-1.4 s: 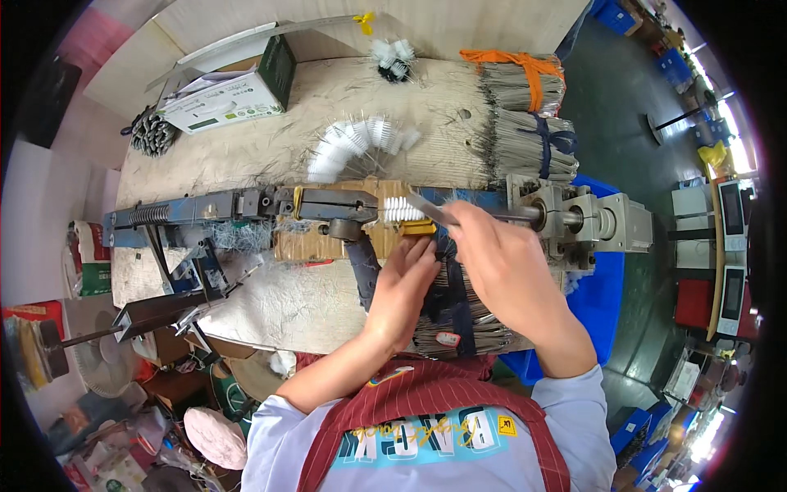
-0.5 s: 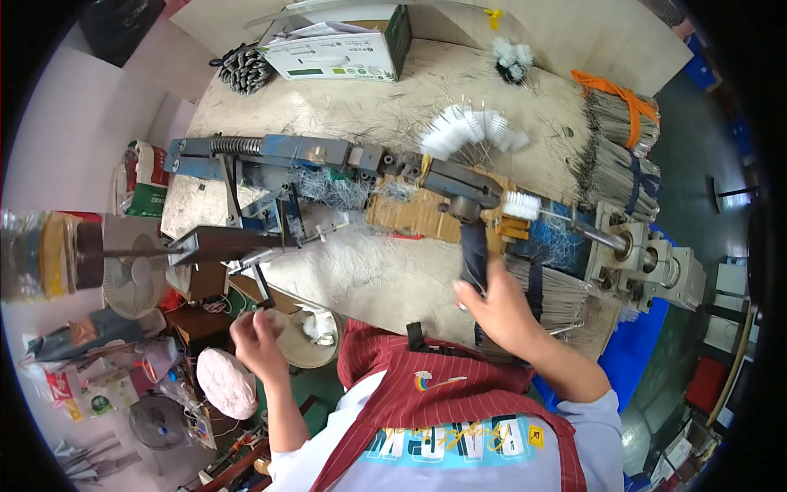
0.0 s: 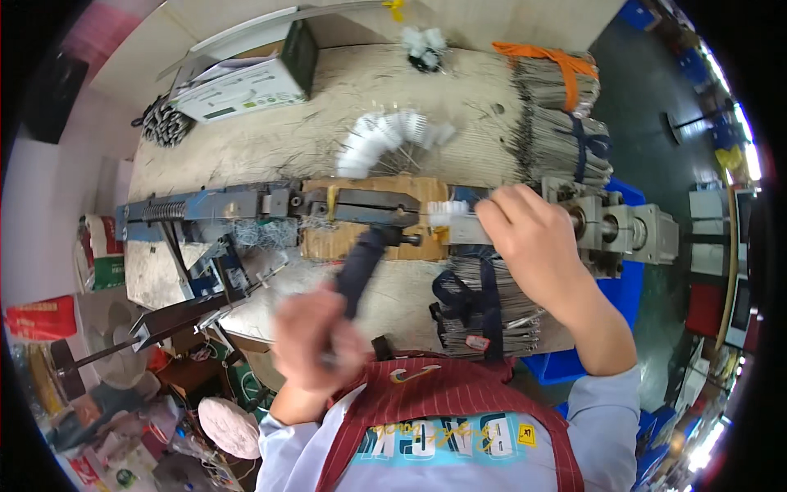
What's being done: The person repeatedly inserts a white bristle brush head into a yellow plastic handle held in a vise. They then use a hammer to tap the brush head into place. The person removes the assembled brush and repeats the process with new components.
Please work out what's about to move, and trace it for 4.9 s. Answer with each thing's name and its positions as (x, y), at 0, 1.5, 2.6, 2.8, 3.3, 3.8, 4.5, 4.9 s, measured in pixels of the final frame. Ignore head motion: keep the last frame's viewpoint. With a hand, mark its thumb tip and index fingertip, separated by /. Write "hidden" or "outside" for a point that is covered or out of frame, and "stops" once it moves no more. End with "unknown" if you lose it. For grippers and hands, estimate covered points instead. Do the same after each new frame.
flat metal blade: (467, 230) (596, 274) (390, 235) (394, 213) (382, 194) (396, 282) (476, 255) (543, 231)
yellow bristle holder: (440, 234) (440, 234) (440, 234) (440, 234) (440, 234) (440, 234) (453, 270) (516, 238)
vise clamp with black taped handle: (362, 264) (389, 263) (400, 273) (392, 263) (399, 281) (378, 257) (358, 235) (358, 235)
white bristle brush head: (445, 213) (502, 153) hidden hidden hidden hidden hidden hidden
white bristle brush head: hidden hidden hidden hidden hidden hidden (269, 285) (478, 225)
folded metal wire: hidden (589, 284) hidden hidden hidden (467, 223) stops
left hand: (336, 314)/(333, 297) (498, 291)/(500, 274) (392, 259)/(399, 249) (393, 259)/(397, 253) (429, 304)/(423, 315) (403, 300)/(383, 274) (272, 289)/(287, 297) (477, 231)/(484, 255)
right hand: (500, 224)/(500, 217) (582, 268)/(593, 255) (417, 224)/(422, 215) (415, 215)/(423, 212) (403, 213)/(411, 206) (398, 294)/(413, 274) (467, 264)/(461, 255) (525, 240)/(525, 221)

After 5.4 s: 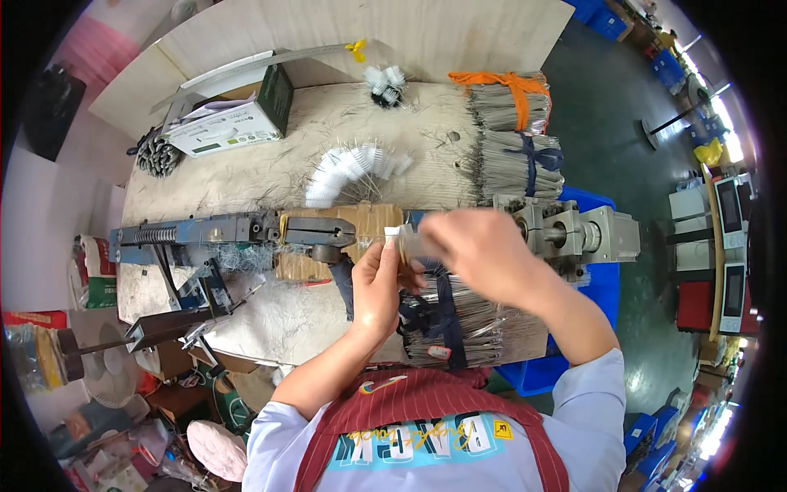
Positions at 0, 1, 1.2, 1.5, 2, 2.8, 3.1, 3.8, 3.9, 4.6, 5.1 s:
flat metal blade: (421, 244) (440, 198) (418, 219) (385, 232) (407, 232) (421, 304) (423, 284) (425, 240) (419, 231) (454, 262) (542, 305)
yellow bristle holder: (433, 244) (383, 233) (383, 234) (378, 231) (375, 236) (411, 251) stops
vise clamp with black taped handle: (342, 273) (342, 273) (342, 273) (342, 273) (342, 273) (342, 273) (359, 277) (289, 272) (294, 277) (352, 282) (352, 282)
metal cutter lever: (209, 355) (209, 355) (209, 355) (209, 355) (209, 355) (209, 355) (191, 365) (210, 354) stops
white bristle brush head: (392, 234) (384, 239) (383, 241) (379, 236) (375, 236) (395, 232) (395, 232) (399, 228) (397, 217) (403, 165) (403, 165)
left hand: (389, 238)/(410, 250) (337, 236)/(387, 230) (337, 239)/(387, 232) (335, 241)/(386, 235) (339, 242)/(385, 236) (241, 351)/(270, 360) (199, 374)/(199, 376) (265, 303)/(271, 295) (262, 295)/(271, 292) (295, 303)/(297, 294) (388, 307)/(396, 293)
right hand: (438, 248)/(439, 235) (434, 208)/(437, 197) (429, 237)/(437, 224) (409, 244)/(416, 233) (418, 272)/(406, 234) (422, 316)/(423, 289) (365, 313)/(381, 291) (453, 235)/(447, 227) (448, 227)/(447, 225) (465, 270)/(475, 261) (542, 307)/(546, 295)

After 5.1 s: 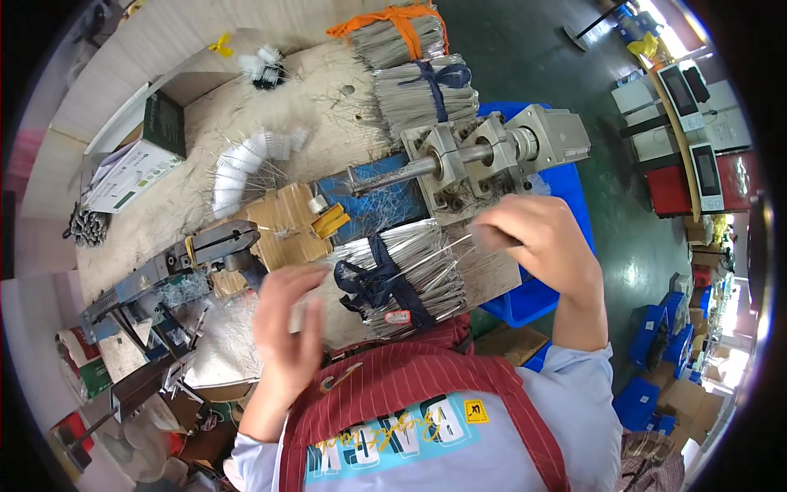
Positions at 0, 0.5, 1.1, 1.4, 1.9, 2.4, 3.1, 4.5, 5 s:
flat metal blade: (489, 236) (348, 174) (261, 221) (258, 231) (250, 220) (305, 279) (384, 242) (293, 193) (288, 219)
yellow bristle holder: (330, 221) (330, 221) (330, 221) (330, 221) (330, 221) (330, 221) (364, 263) (318, 214) (281, 216)
vise clamp with black taped handle: (252, 271) (252, 271) (253, 274) (259, 278) (271, 282) (275, 277) (236, 263) stops
white bristle brush head: hidden hidden hidden hidden hidden hidden (233, 325) (292, 217) (280, 225)
folded metal wire: (430, 255) (319, 195) hidden hidden hidden (322, 204) stops
left hand: (316, 294)/(317, 276) (284, 225)/(282, 220) (280, 282)/(267, 271) (290, 278)/(276, 268) (344, 287)/(347, 302) (316, 305)/(294, 287) (242, 326)/(261, 333) (293, 220)/(317, 207) (241, 244)/(295, 218)
right hand: (490, 238)/(491, 224) (376, 174)/(378, 164) (277, 231)/(289, 220) (280, 229)/(286, 220) (274, 227)/(283, 221) (320, 282)/(318, 261) (378, 257)/(371, 241) (314, 213)/(323, 195) (324, 207)/(322, 195)

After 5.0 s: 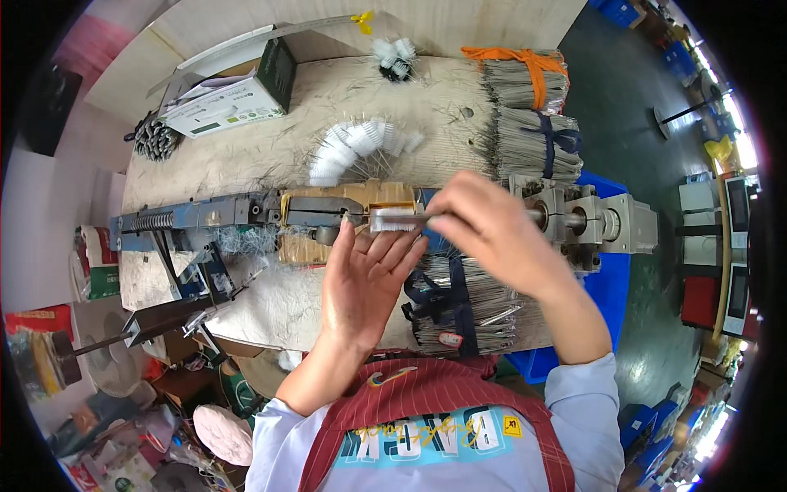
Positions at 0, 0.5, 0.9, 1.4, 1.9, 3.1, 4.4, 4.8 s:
flat metal blade: (403, 218) (413, 199) (397, 214) (417, 261) (432, 298) (416, 206) (548, 299) (465, 193)
yellow bristle holder: (392, 212) (392, 213) (388, 212) (411, 229) (421, 231) stops
vise clamp with black taped handle: (327, 236) (327, 236) (327, 236) (327, 236) (327, 236) (311, 264) (343, 272) (343, 272)
white bristle brush head: (392, 220) (393, 216) (387, 216) (401, 214) (401, 214) (400, 195) (422, 143) (422, 143)
folded metal wire: hidden hidden hidden hidden hidden hidden (499, 283) (436, 200)
left hand: (342, 222)/(396, 216) (347, 225)/(396, 211) (347, 223)/(392, 213) (412, 239)/(419, 225) (215, 359)/(233, 366) (285, 279)/(295, 272) (439, 302)/(449, 270) (413, 205)/(404, 200)
right hand: (442, 220)/(442, 209) (450, 204)/(457, 197) (429, 256)/(416, 216) (451, 245)/(437, 203) (425, 311)/(424, 286) (449, 198)/(446, 193) (546, 297)/(552, 277) (488, 194)/(492, 184)

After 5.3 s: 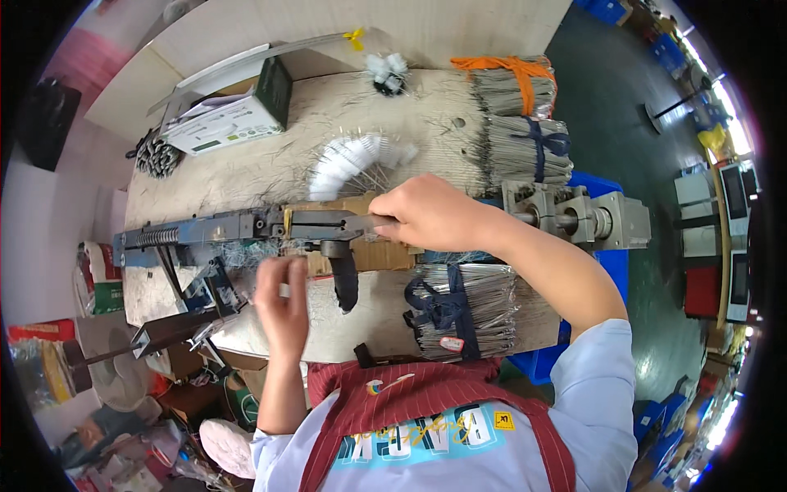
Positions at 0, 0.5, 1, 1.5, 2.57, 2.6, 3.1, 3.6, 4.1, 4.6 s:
flat metal blade: (365, 223) (357, 225) (350, 221) (386, 277) (502, 236) (504, 233) (435, 272) (402, 208) (422, 200) (415, 207)
yellow bristle holder: (414, 248) (414, 248) (414, 248) (414, 248) (471, 250) (472, 244) (446, 236) (421, 229) (404, 224) (390, 223)
vise clamp with black taped handle: (343, 273) (352, 264) (363, 275) (357, 273) stops
white bristle brush head: hidden hidden hidden hidden (431, 288) (444, 270) (404, 223) (400, 227) (400, 228) (391, 229)
left hand: (298, 265)/(298, 262) (368, 274)/(361, 265) (415, 301)/(414, 317) (377, 313)/(360, 289) (410, 295)/(414, 316) (440, 280)/(441, 304) (400, 228)/(418, 240) (400, 233)/(418, 246) (361, 228)/(402, 216) (350, 236)/(395, 221)
right hand: (384, 231)/(394, 224) (378, 231)/(384, 224) (372, 230)/(383, 221) (392, 284)/(401, 267) (486, 251)/(479, 243) (485, 241)/(477, 233) (449, 254)/(445, 238) (417, 219)/(427, 210) (435, 206)/(440, 182) (450, 215)/(453, 204)

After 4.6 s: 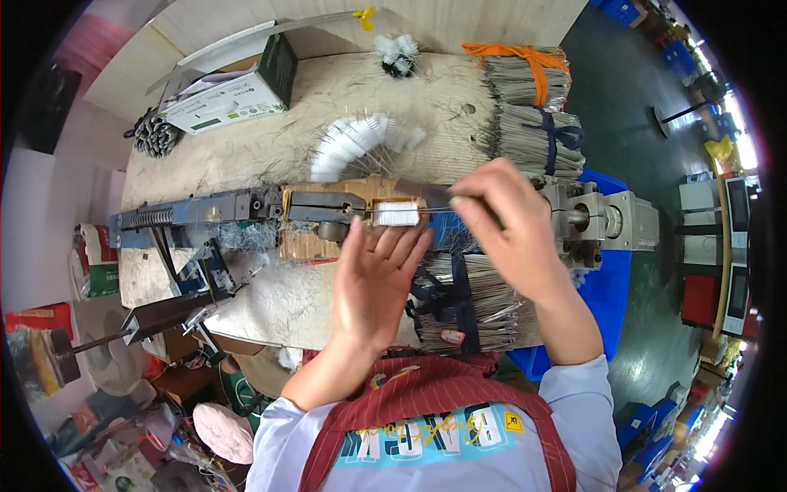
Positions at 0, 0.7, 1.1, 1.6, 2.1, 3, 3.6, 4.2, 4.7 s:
flat metal blade: (424, 192) (419, 197) (422, 197) (444, 216) (412, 289) (428, 197) (478, 167) (520, 295) (507, 306)
yellow bristle holder: (396, 208) (396, 208) (391, 219) (422, 222) (451, 226) (451, 226) (451, 226) (431, 222) (426, 223)
vise clamp with black taped handle: (332, 234) (332, 234) (332, 234) (332, 234) (369, 261) (298, 259) (366, 255) stops
metal cutter lever: (209, 345) (209, 345) (209, 345) (209, 345) (183, 352) hidden hidden hidden hidden
white bristle brush head: (397, 214) (397, 212) (391, 209) (405, 210) (405, 210) (409, 181) (427, 144) stops
left hand: (353, 220)/(401, 206) (352, 221)/(401, 209) (356, 220)/(404, 213) (432, 269)/(429, 248) (187, 362)/(193, 364) (263, 283)/(270, 273) (374, 294)/(378, 280) (407, 233)/(420, 205) (427, 266)/(435, 249)
right hand: (460, 202)/(465, 192) (446, 223)/(451, 207) (439, 252)/(426, 212) (469, 253)/(463, 221) (399, 298)/(408, 268) (453, 195)/(457, 192) (471, 189)/(478, 192) (514, 303)/(523, 297) (513, 312)/(521, 303)

